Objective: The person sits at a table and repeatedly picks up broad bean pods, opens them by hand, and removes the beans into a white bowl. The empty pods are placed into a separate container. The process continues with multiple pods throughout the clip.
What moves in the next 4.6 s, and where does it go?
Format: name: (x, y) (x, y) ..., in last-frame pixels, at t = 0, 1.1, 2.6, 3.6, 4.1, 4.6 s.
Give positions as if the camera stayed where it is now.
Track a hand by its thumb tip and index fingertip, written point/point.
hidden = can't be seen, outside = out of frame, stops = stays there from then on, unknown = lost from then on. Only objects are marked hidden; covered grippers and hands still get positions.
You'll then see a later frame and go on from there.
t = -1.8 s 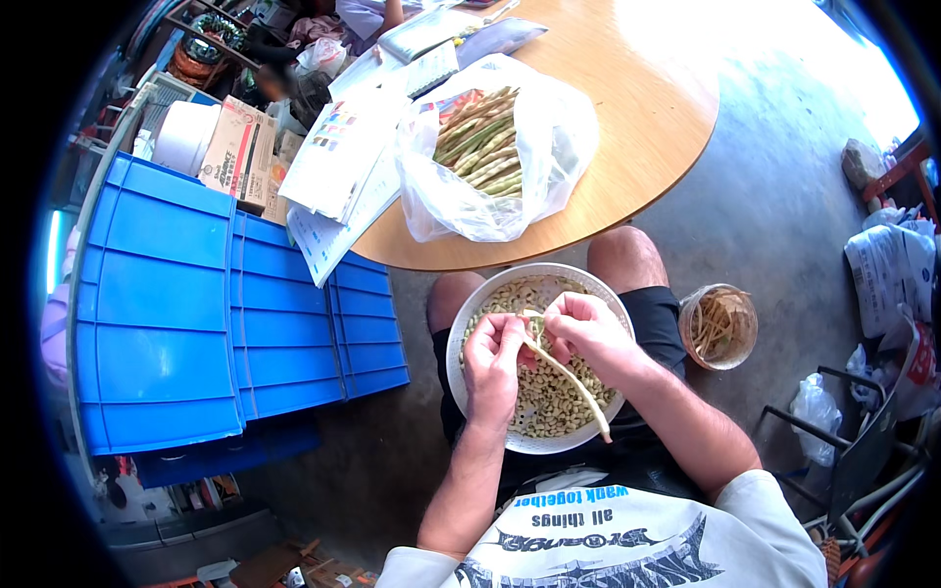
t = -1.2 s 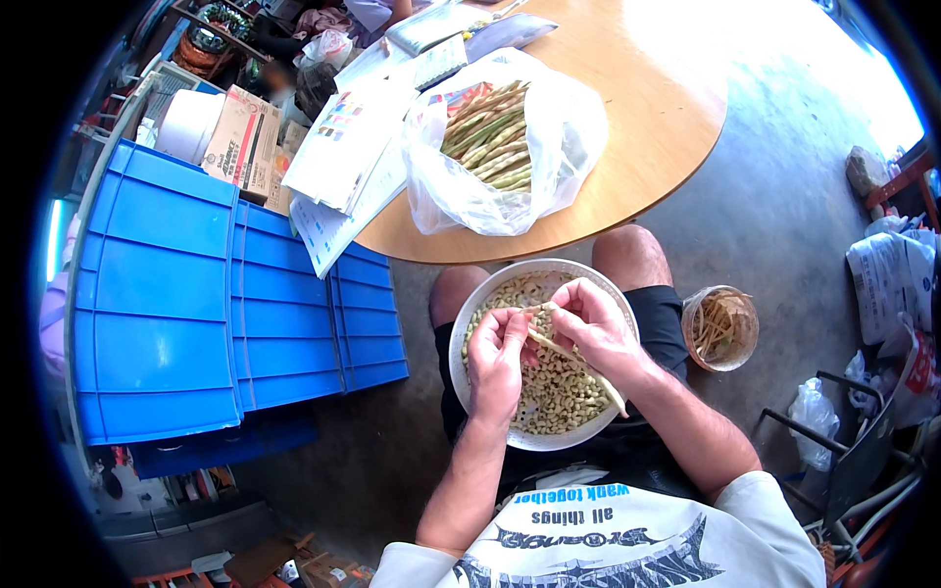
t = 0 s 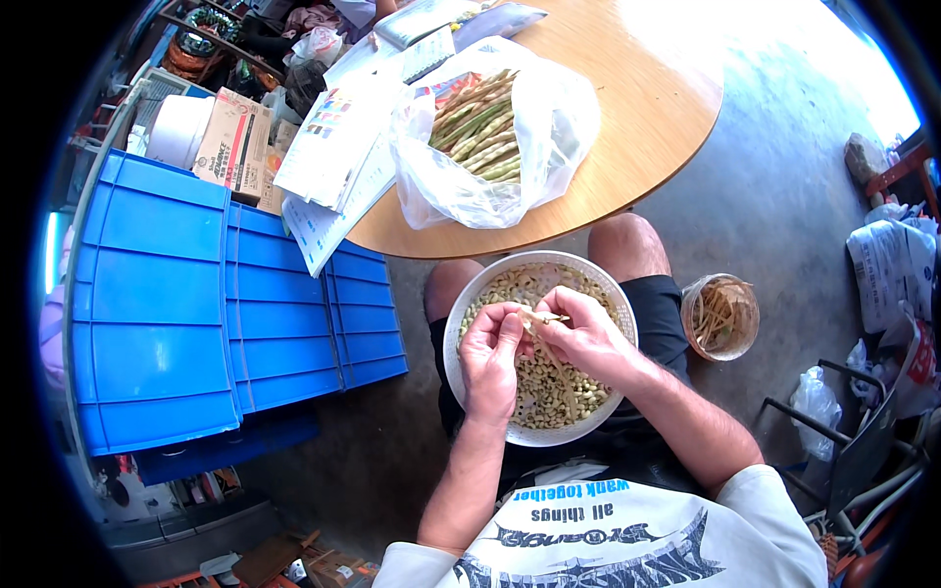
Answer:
long pale bean pod: (547, 347) (537, 336) (528, 316) (533, 303) (509, 316) (507, 317)
left hand: (514, 314)/(521, 312) (510, 316)/(516, 315) (492, 313)/(495, 312) (544, 331)/(533, 316) (503, 321)/(512, 321) (500, 322)/(503, 321)
right hand: (537, 324)/(542, 325) (553, 299)/(553, 312) (536, 336)/(541, 330) (547, 319)/(543, 313) (549, 317)/(544, 316) (534, 338)/(533, 335)

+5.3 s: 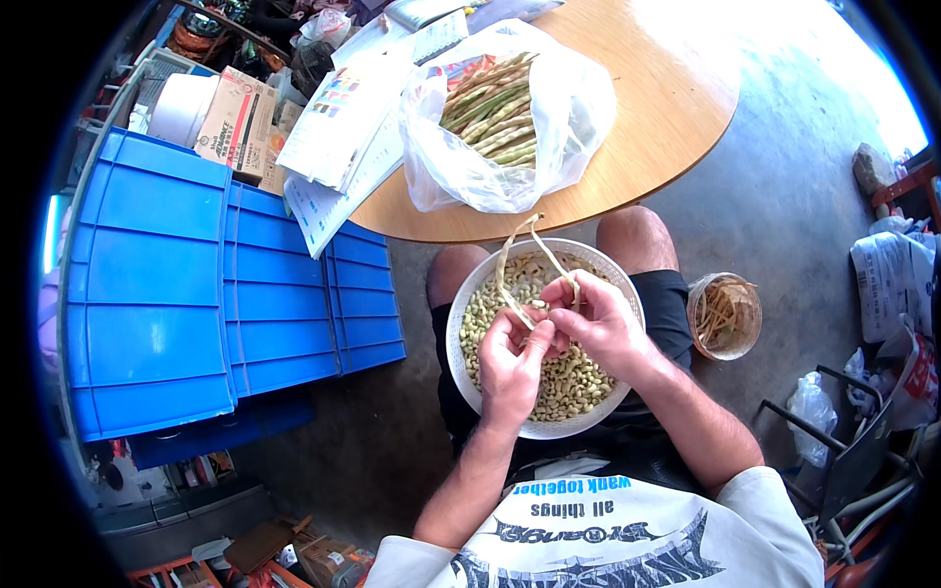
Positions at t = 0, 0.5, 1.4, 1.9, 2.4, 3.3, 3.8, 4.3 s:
long pale bean pod: (518, 304) (511, 312) (508, 308) (502, 308) (505, 337) (713, 261) (734, 321) hidden
left hand: (546, 322)/(544, 318) (507, 311)/(505, 310) (506, 310)/(504, 304) (534, 320)/(528, 305) (549, 329)/(539, 306) (485, 221)/(488, 211) (508, 128)/(513, 117) (458, 109)/(457, 108)
right hand: (553, 312)/(548, 303) (566, 302)/(559, 306) (545, 332)/(544, 327) (551, 321)/(548, 318) (553, 317)/(559, 319) (740, 274)/(738, 279) (740, 332)/(737, 334) (732, 323)/(743, 319)

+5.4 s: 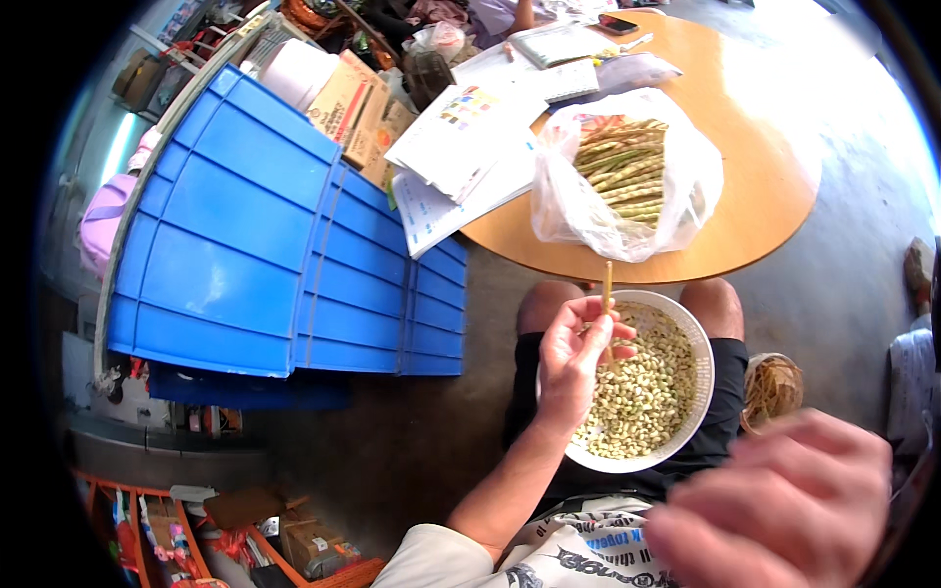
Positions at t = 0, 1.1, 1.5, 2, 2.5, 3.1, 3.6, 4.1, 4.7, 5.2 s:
short yellowish bean pod: (607, 306) (626, 344) (623, 350) (613, 352) (607, 352) (610, 351) (608, 355) (616, 357) (621, 362) (619, 354)
left hand: (599, 320)/(602, 306) (619, 356)/(619, 351) (616, 353)/(617, 351) (603, 348)/(614, 353) (596, 345)/(600, 347) (597, 344)/(599, 349) (584, 341)/(594, 345) (592, 349)/(604, 350) (613, 367)/(610, 364) (610, 362)/(607, 356)
right hand: (682, 558)/(671, 531) (627, 352)/(629, 359) (627, 356)/(631, 362) (622, 359)/(625, 366) (629, 352)/(633, 357) (621, 350)/(620, 346) (618, 348)/(618, 353) (635, 338)/(635, 342) (634, 347)/(626, 363) (630, 342)/(622, 359)

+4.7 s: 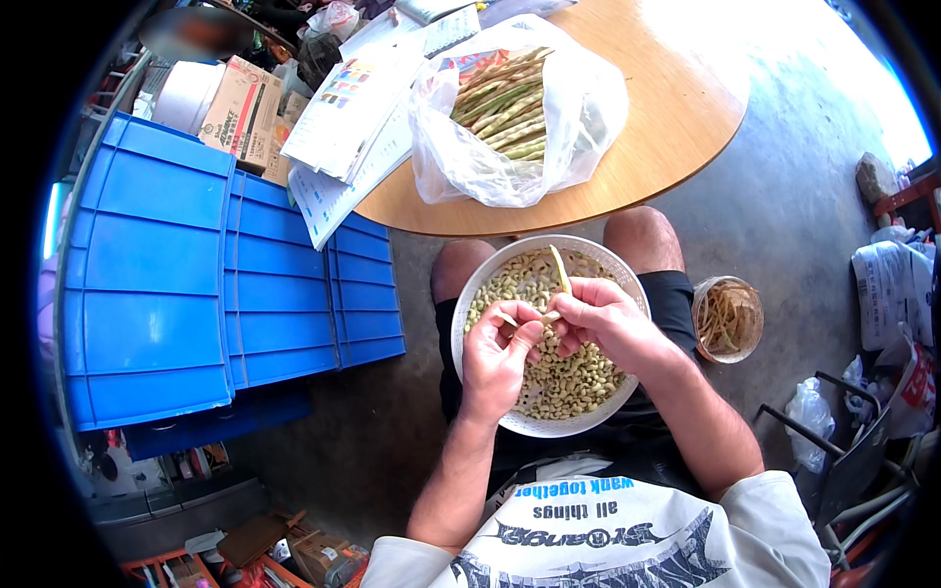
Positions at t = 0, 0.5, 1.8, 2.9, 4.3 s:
left hand: (540, 322)/(536, 318) (536, 316)/(533, 310) (506, 305)/(521, 305) (526, 310)/(530, 309) (501, 299)/(518, 298)
right hand: (558, 297)/(553, 315) (554, 291)/(549, 311) (571, 286)/(557, 299) (575, 279)/(563, 294) (552, 305)/(540, 302)

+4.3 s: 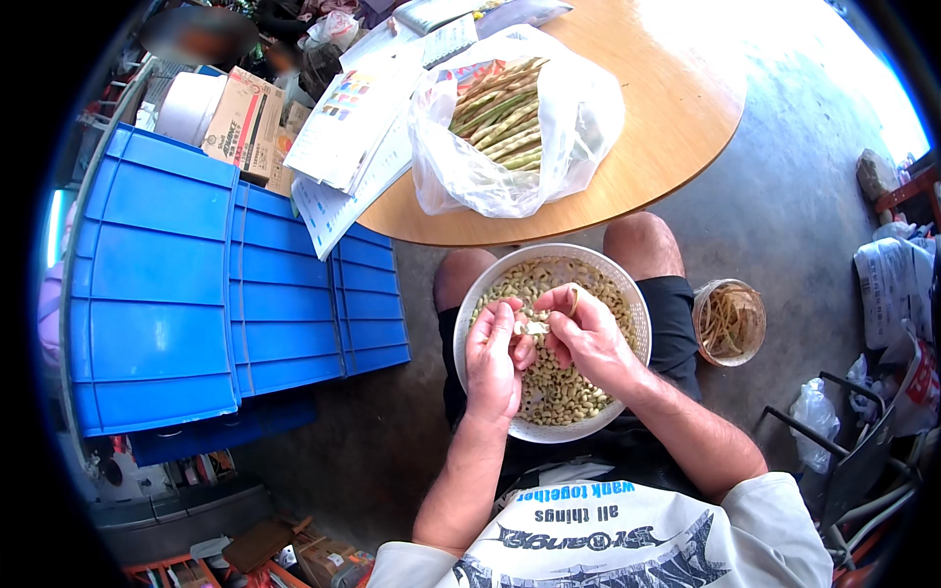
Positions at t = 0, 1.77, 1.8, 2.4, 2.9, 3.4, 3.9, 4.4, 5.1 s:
short yellowish bean pod: (538, 323) (747, 302) (755, 316) hidden hidden hidden hidden hidden hidden
long yellow-tan bean pod: hidden hidden hidden (465, 127) (495, 245) (549, 323) (538, 333) (547, 337) (549, 343)
left hand: (501, 307)/(519, 306) (516, 146)/(515, 134) (513, 149)/(512, 139) (472, 129)/(464, 124) (510, 274)/(506, 264) (542, 331)/(536, 322) (531, 319)/(531, 315) (540, 319)/(534, 310) (544, 323)/(540, 318)
right hand: (552, 313)/(541, 310) (758, 294)/(758, 295) (759, 304)/(759, 305) (743, 318)/(733, 311) (633, 282)/(629, 275) (551, 320)/(553, 320) (549, 326)/(551, 321) (553, 313)/(557, 316) (555, 314)/(563, 317)

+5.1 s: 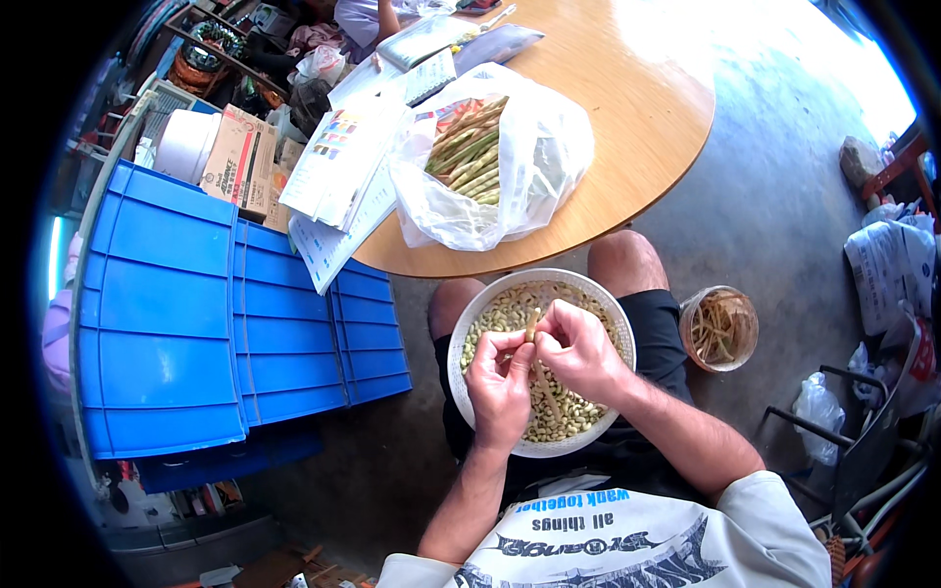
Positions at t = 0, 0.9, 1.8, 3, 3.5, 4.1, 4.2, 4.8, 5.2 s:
long yellow-tan bean pod: (537, 363) (536, 375) (531, 361) (525, 360) (523, 359) (521, 354) (516, 354) (527, 349) (526, 339)
left hand: (530, 345)/(527, 340) (508, 332)/(514, 334) (492, 332)/(490, 332) (485, 334)/(483, 324) (481, 332)/(480, 320) (500, 338)/(511, 338) (492, 338)/(503, 336) (517, 347)/(520, 337) (526, 349)/(528, 336)
right hand: (541, 335)/(548, 338) (547, 325)/(549, 334) (529, 337)/(531, 336) (543, 325)/(542, 324) (538, 334)/(536, 327) (543, 329)/(537, 327) (548, 323)/(541, 322) (555, 313)/(550, 311) (558, 311)/(558, 306)

